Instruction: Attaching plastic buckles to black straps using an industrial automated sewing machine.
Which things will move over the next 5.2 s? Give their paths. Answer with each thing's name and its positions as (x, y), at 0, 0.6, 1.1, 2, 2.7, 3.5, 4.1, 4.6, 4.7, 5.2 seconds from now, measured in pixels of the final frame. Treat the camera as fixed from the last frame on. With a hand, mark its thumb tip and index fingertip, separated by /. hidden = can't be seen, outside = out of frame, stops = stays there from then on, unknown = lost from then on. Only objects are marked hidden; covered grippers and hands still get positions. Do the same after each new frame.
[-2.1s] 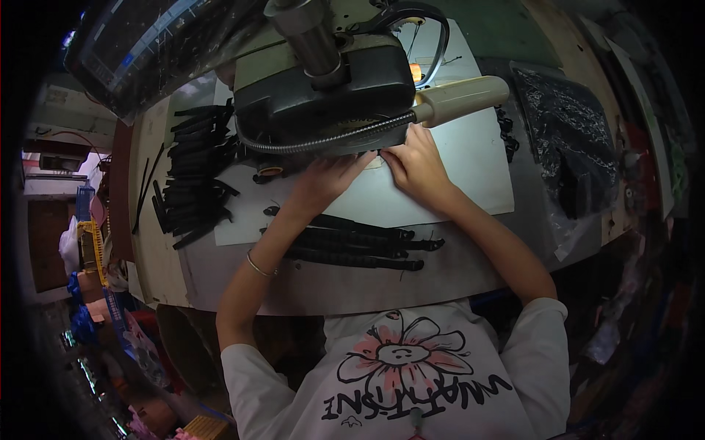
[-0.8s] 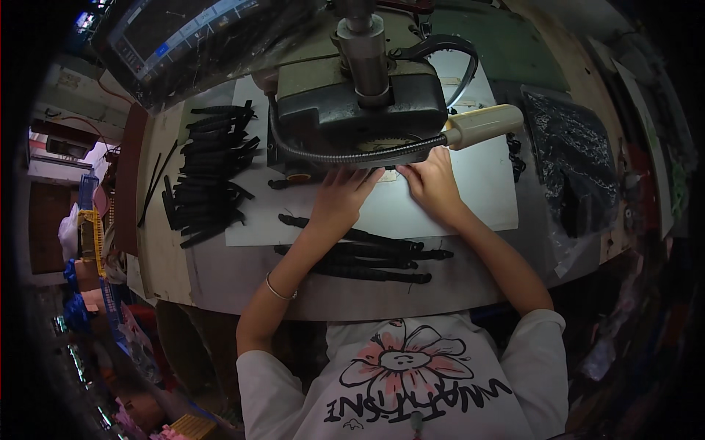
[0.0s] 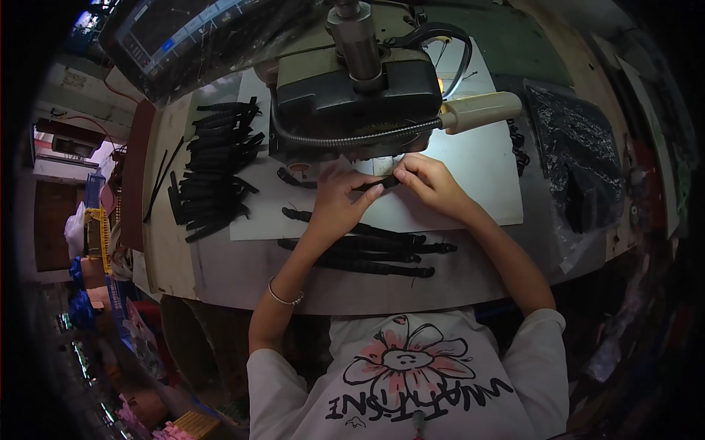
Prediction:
black webbing strap: (337, 185) (300, 229) (308, 205) (313, 220) (340, 216) stops
black webbing strap: hidden hidden hidden hidden (212, 241) (295, 212) (346, 193) (345, 194) (355, 193) (357, 194)
small black plastic buckle: hidden hidden hidden hidden hidden (438, 158) (411, 187) (411, 198) (414, 210) (442, 200)
left hand: (381, 191)/(378, 182) (380, 231)/(380, 219) (380, 204)/(379, 200) (349, 221)/(345, 199) (226, 231)/(218, 225) (315, 208)/(312, 204) (408, 186)/(408, 200) (408, 202)/(403, 205) (411, 215)/(408, 218) (418, 195)/(408, 187)
right hand: (398, 175)/(400, 178) (410, 213)/(408, 211) (396, 205)/(403, 199) (414, 222)/(404, 208) (436, 181)/(435, 176) (444, 149)/(433, 152) (421, 198)/(413, 188) (422, 197)/(416, 192) (422, 216)/(417, 211) (449, 198)/(449, 201)

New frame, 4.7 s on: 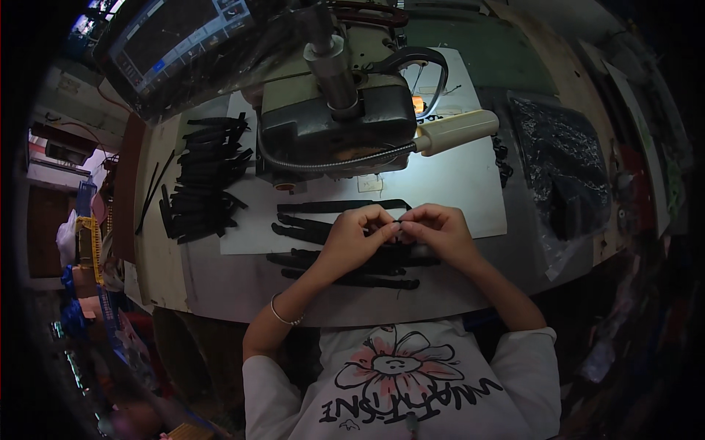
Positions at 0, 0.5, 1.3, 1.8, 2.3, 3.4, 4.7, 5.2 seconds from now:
black webbing strap: (342, 206) (344, 206) (342, 211) (342, 211) (337, 212) (319, 191) stops
small black plastic buckle: (399, 222) (427, 211) (417, 202) (413, 200) (403, 198) (386, 174) stops
left hand: (396, 227)/(393, 229) (403, 207)/(393, 199) (404, 209)/(409, 196) (407, 204)/(404, 201) (397, 208)/(393, 201) (359, 185)/(365, 172) (366, 182)/(370, 176) (363, 181)/(371, 169)
right hand: (407, 228)/(401, 223) (433, 210)/(434, 213) (421, 202)/(424, 204) (414, 209)/(422, 208) (409, 208)/(410, 201) (387, 170)/(392, 157) (386, 172)/(398, 177) (389, 172)/(394, 166)

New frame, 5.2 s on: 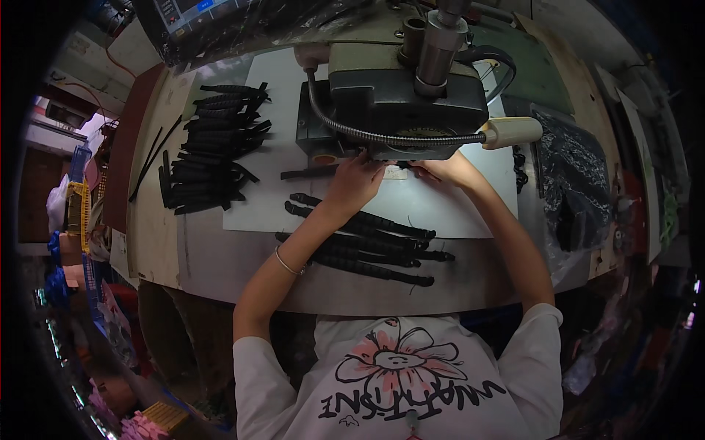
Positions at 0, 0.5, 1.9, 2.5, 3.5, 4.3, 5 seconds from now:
black webbing strap: (339, 170) (342, 168) hidden (351, 164) (354, 197) stops
small black plastic buckle: (405, 165) (405, 165) hidden (415, 176) (291, 192) (290, 187) (286, 188)
small black plastic buckle: hidden hidden hidden hidden hidden (440, 170) (420, 190)
left hand: (383, 169)/(393, 158) (383, 180)/(394, 165) (369, 191)/(388, 166) (391, 184)/(414, 191) (298, 188)/(295, 180) (413, 207)/(408, 195) (410, 200)/(407, 195)
right hand: (409, 163)/(414, 159) (412, 167)/(419, 158) (412, 170)/(412, 159) (417, 185)/(417, 179) (407, 194)/(413, 196) (443, 172)/(443, 176) (422, 198)/(429, 200)

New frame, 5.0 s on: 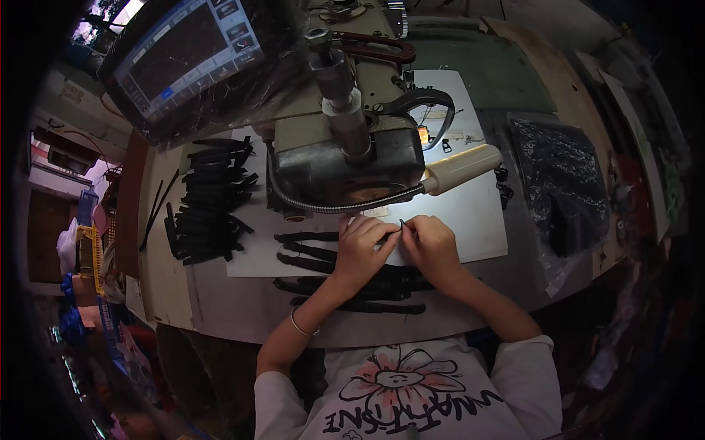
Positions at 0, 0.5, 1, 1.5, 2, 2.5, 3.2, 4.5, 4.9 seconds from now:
black webbing strap: (336, 236) (330, 236) (325, 235) (320, 234) (317, 220) (321, 210) (294, 214) (324, 217) (312, 246)
small black plastic buckle: (278, 236) (275, 240) (275, 240) (274, 240) (274, 234) (273, 228) (271, 224) (271, 217) (274, 211)
small black plastic buckle: (402, 223) (396, 226) (390, 230) (389, 217) (388, 198) (386, 199) hidden (392, 201) (394, 242)
left hand: (394, 234)/(391, 230) (390, 231)/(387, 227) (390, 238)/(389, 224) (376, 228)/(377, 212) (357, 210)/(367, 195) (365, 215)/(377, 199) (349, 228)/(372, 205) (378, 215)/(373, 203) (363, 246)/(360, 232)
right hand: (405, 231)/(412, 231) (403, 233)/(407, 232) (402, 235)/(401, 229) (395, 215)/(397, 216) (386, 195)/(389, 171) (391, 200)/(398, 183) (403, 205)/(398, 198) (400, 199)/(401, 198) (403, 245)/(398, 237)

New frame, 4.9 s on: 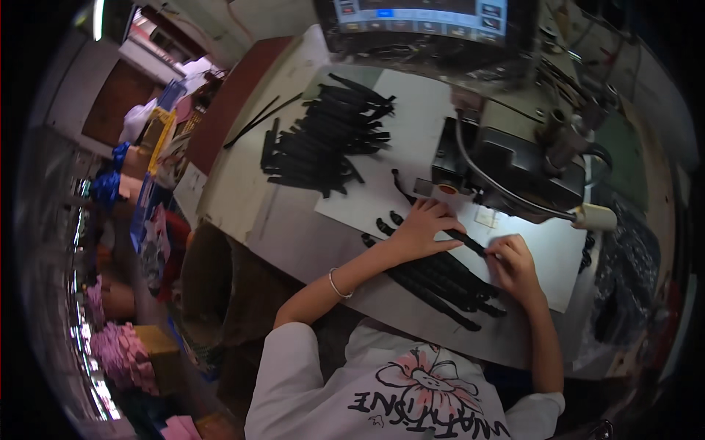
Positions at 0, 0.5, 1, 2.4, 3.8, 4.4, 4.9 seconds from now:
black webbing strap: (437, 220) (415, 239) (450, 230) stops
black webbing strap: hidden hidden (291, 191) (445, 219) (442, 219) (441, 223) (440, 225)
small black plastic buckle: (395, 173) (373, 203) stops
small black plastic buckle: (485, 253) (476, 265) hidden hidden hidden hidden hidden
small black plastic buckle: hidden hidden hidden (502, 247) (488, 269) (502, 241) (498, 244)
left hand: (456, 243)/(460, 231) (307, 184)/(301, 185) (291, 198)/(291, 188) (497, 244)/(496, 236) (478, 245)/(485, 238) (493, 243)/(490, 239) (491, 246)/(487, 243)
right hand: (490, 260)/(491, 251) (478, 273)/(476, 261) (471, 263)/(474, 249) (503, 258)/(504, 240) (495, 271)/(493, 271) (505, 246)/(512, 246) (498, 253)/(506, 250)

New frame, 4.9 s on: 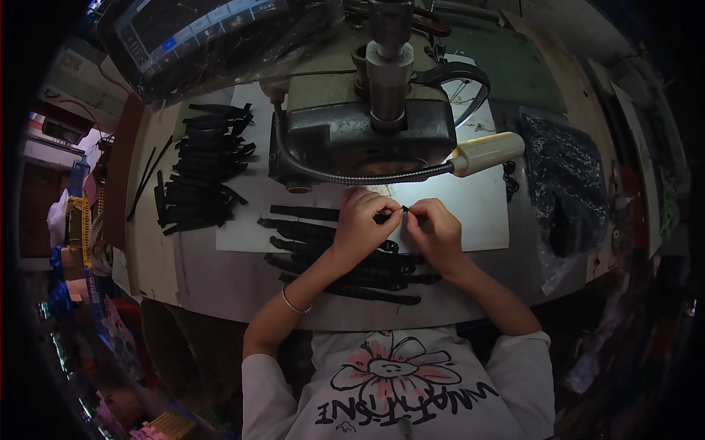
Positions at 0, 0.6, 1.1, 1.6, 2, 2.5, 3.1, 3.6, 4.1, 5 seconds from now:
black webbing strap: (336, 214) (332, 211) (334, 213) (328, 210) (329, 209) (328, 210) (323, 209) (315, 192) (317, 194) (327, 187)
small black plastic buckle: (405, 209) (406, 206) (406, 206) (401, 215) (401, 209) (403, 215) (399, 204) (389, 177) (388, 179) hidden
left hand: (399, 214)/(393, 212) (395, 211)/(391, 207) (397, 211)/(392, 204) (391, 222)/(386, 210) (392, 217)/(391, 204) (392, 222)/(387, 212) (386, 212)/(382, 202) (357, 194)/(372, 181) (365, 194)/(380, 179) (363, 209)/(387, 187)
right hand: (410, 218)/(416, 212) (410, 216)/(416, 210) (410, 213)/(416, 209) (402, 223)/(402, 210) (408, 219)/(410, 207) (406, 218)/(408, 207) (394, 211)/(398, 207) (390, 176)/(401, 165) (394, 182)/(402, 170) (397, 186)/(401, 180)

